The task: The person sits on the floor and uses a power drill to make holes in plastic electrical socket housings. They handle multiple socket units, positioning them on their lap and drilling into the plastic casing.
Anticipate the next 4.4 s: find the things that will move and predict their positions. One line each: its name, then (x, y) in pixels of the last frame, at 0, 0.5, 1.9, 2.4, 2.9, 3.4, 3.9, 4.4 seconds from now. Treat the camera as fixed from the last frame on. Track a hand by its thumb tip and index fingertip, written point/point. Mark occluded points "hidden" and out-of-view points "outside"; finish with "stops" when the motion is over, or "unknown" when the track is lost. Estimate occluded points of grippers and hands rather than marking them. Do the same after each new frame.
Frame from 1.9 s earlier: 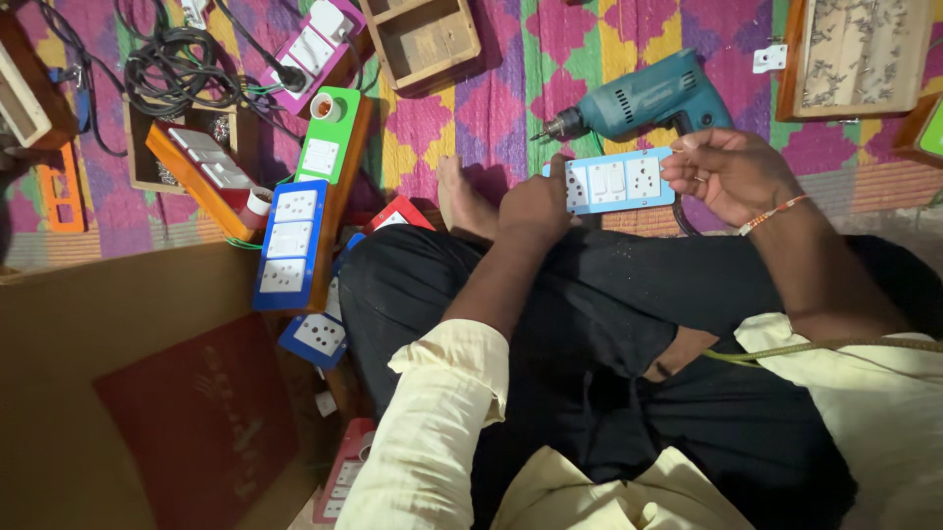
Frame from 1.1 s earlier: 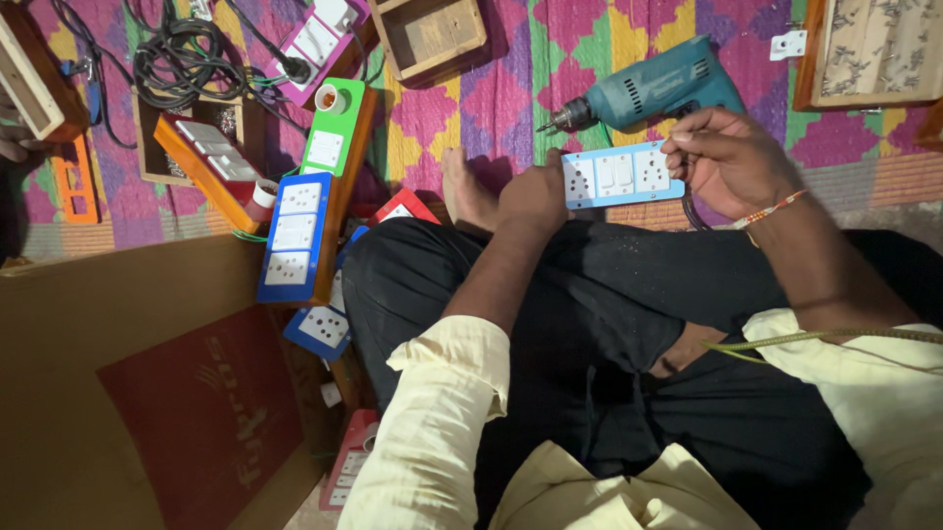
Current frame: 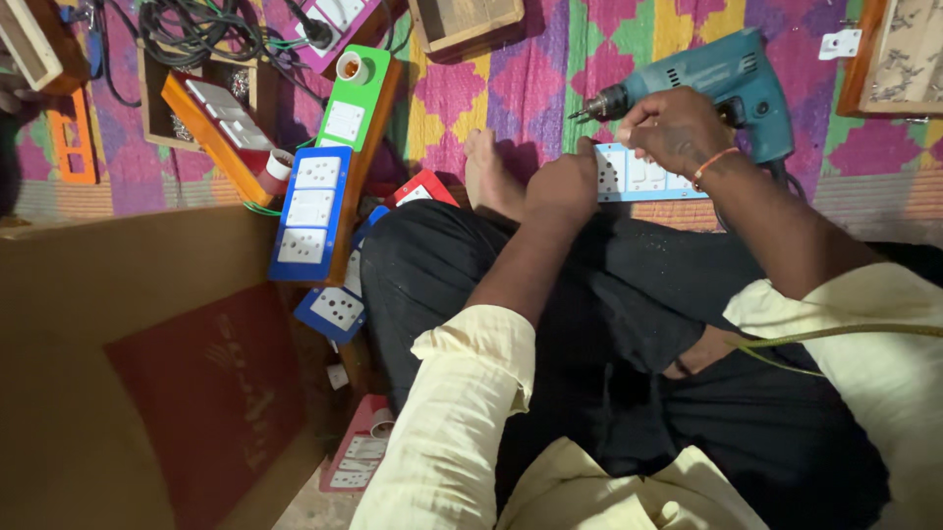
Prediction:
light blue socket box: (644, 174) (647, 184) (666, 173) (677, 176) (637, 173) (633, 174) (639, 181) (644, 186)
left hand: (590, 181)/(581, 149) (596, 178)/(592, 163) (612, 164)/(606, 160) (625, 210)/(613, 160) (587, 210)/(575, 161) (581, 206)/(570, 162) (586, 209)/(575, 167) (590, 198)/(581, 171)
right hand: (621, 138)/(623, 135) (617, 156)/(622, 149) (641, 137)/(642, 136) (708, 184)/(704, 182) (639, 190)/(624, 195) (607, 212)/(614, 206) (619, 216)/(616, 213) (617, 218)/(612, 216)

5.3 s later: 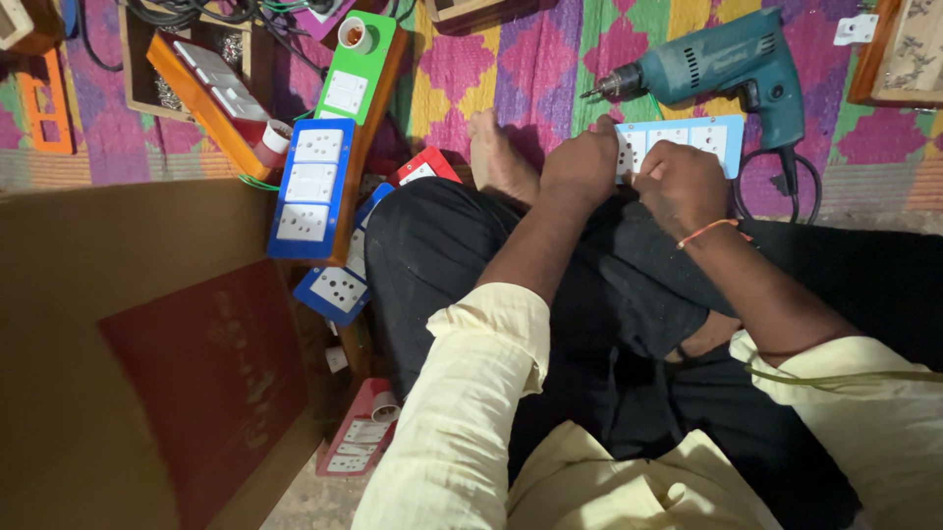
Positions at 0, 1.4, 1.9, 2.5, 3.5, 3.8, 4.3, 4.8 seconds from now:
teal power drill: (721, 59) (721, 59) (713, 26) outside (875, 155) (856, 153) (862, 154) (843, 174)
left hand: (609, 169)/(600, 133) (604, 175)/(591, 119) (602, 172)/(592, 122) (604, 170)/(595, 126) (608, 129)/(601, 121) (610, 117)/(605, 127) (614, 130)/(607, 127) (615, 129)/(610, 130)
right hand: (638, 181)/(644, 178) (834, 50)/(859, 30) (754, 38)/(726, 54) (860, 93)/(837, 44) (913, 220)/(905, 199) (888, 212)/(893, 201) (893, 211)/(895, 195) (881, 233)/(882, 219)

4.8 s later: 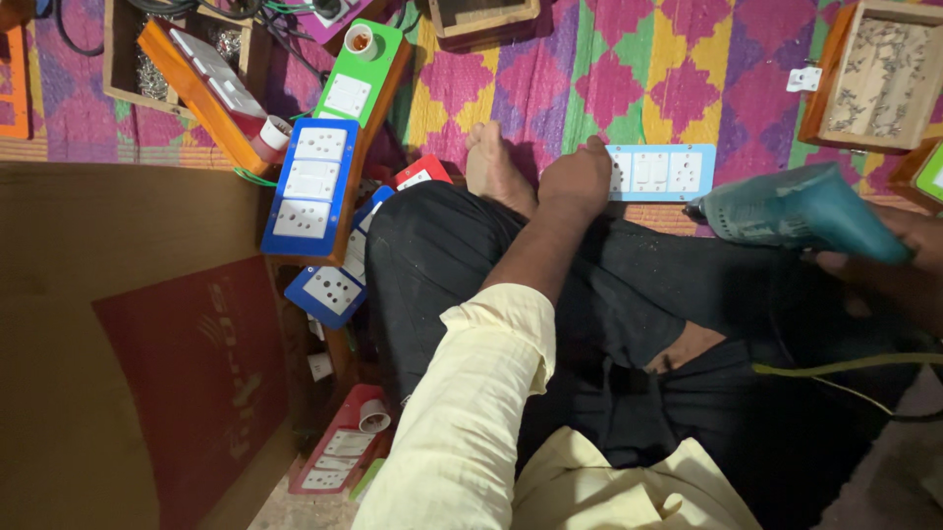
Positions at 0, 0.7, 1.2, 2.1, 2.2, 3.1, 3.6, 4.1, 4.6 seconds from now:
teal power drill: (793, 208) (819, 206) (822, 205) (816, 204) (815, 205) (804, 194) (799, 190) (826, 197) (866, 124)
left hand: (597, 155)/(590, 156) (599, 155)/(592, 156) (601, 157)/(594, 155) (602, 160)/(596, 156) (602, 157)/(596, 157) (607, 147)/(601, 158) (609, 150)/(601, 150) (618, 148)/(612, 132) (623, 151)/(618, 134)
right hand: (826, 260)/(825, 248) (851, 260)/(843, 242) (834, 258)/(835, 253) (826, 259)/(827, 257) (839, 260)/(836, 248) (814, 255)/(837, 233) (808, 252)/(852, 244) (841, 255)/(872, 240) (878, 172)/(904, 186)

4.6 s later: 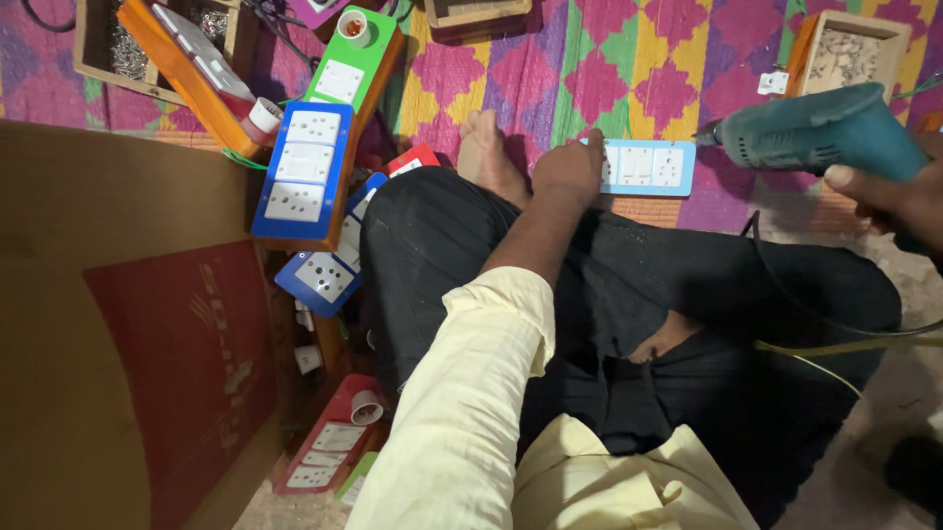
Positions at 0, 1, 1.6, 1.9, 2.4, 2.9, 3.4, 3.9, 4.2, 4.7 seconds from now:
teal power drill: (818, 131) (804, 131) (803, 133) (799, 122) (789, 129) (746, 200) (737, 201) (734, 202) (734, 201) (742, 207)
right hand: (830, 176)/(852, 189) (811, 165)/(826, 175) (801, 172)/(818, 184) (790, 165)/(820, 170) (792, 176)/(819, 174) (760, 251)/(782, 250) (750, 252)/(775, 247) (747, 253)/(772, 251) (741, 250)/(774, 249) (753, 261)/(779, 255)

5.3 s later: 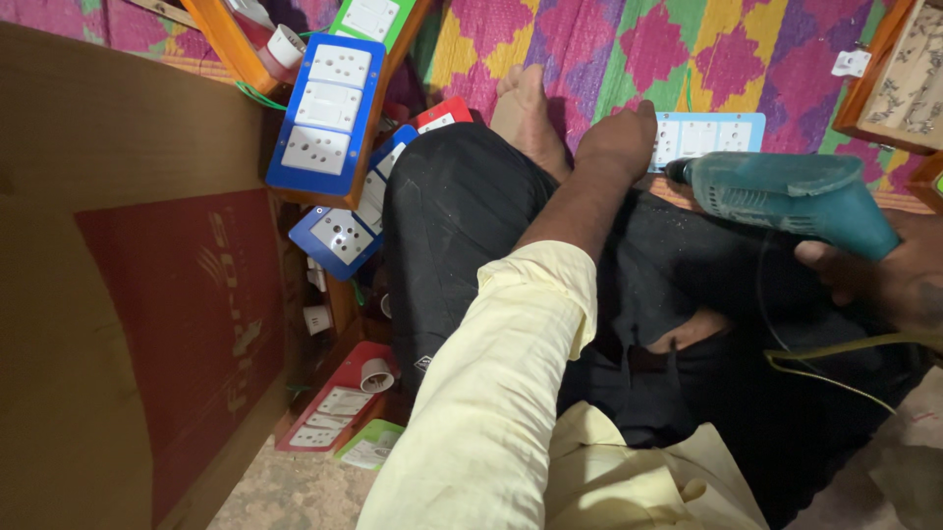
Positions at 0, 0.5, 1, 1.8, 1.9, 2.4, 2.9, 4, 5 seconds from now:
teal power drill: (790, 193) (789, 191) (776, 193) (785, 190) (780, 190) (774, 184) (821, 126) (815, 124) (800, 75)
right hand: (802, 250)/(829, 259) (802, 251)/(828, 256) (788, 259)/(809, 253) (777, 248)/(794, 239) (773, 246)/(786, 240) (764, 238)/(810, 248) (824, 186)/(843, 196) (815, 180)/(831, 196) (803, 130)/(848, 125)

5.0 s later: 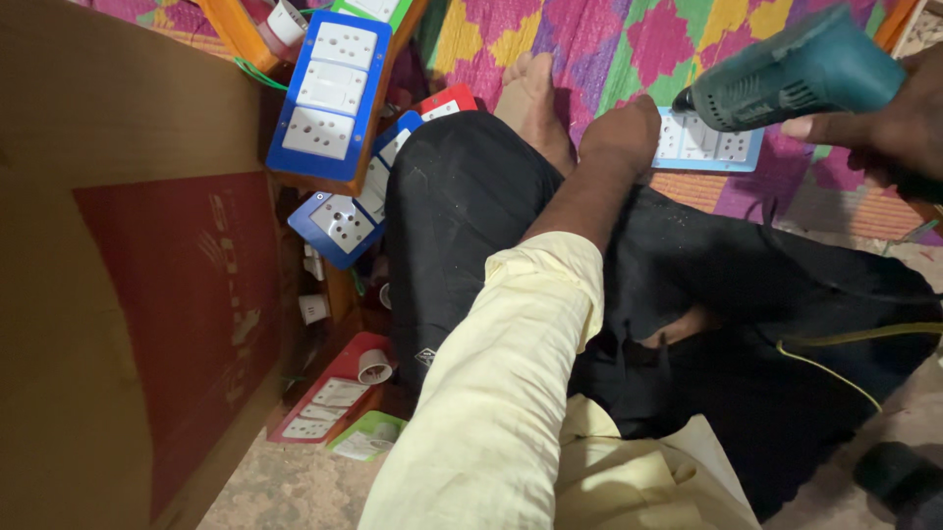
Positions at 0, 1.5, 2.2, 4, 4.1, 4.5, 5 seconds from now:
teal power drill: (796, 77) (880, 85) (848, 58) (787, 99) stops
light blue socket box: (697, 141) (691, 139) (687, 143) (365, 291) stops
lime green socket box: (928, 187) (928, 187) (928, 187) (938, 207) (938, 206) (931, 201) (673, 77)
left hand: (645, 115)/(642, 116) (637, 154)/(633, 108) (652, 177)/(661, 99) unknown
right hand: (799, 130)/(840, 127) (901, 111)/(869, 137) (939, 56)/(844, 61) (887, 228)/outside (888, 216)/outside (900, 216)/outside (773, 23)/(739, 31)

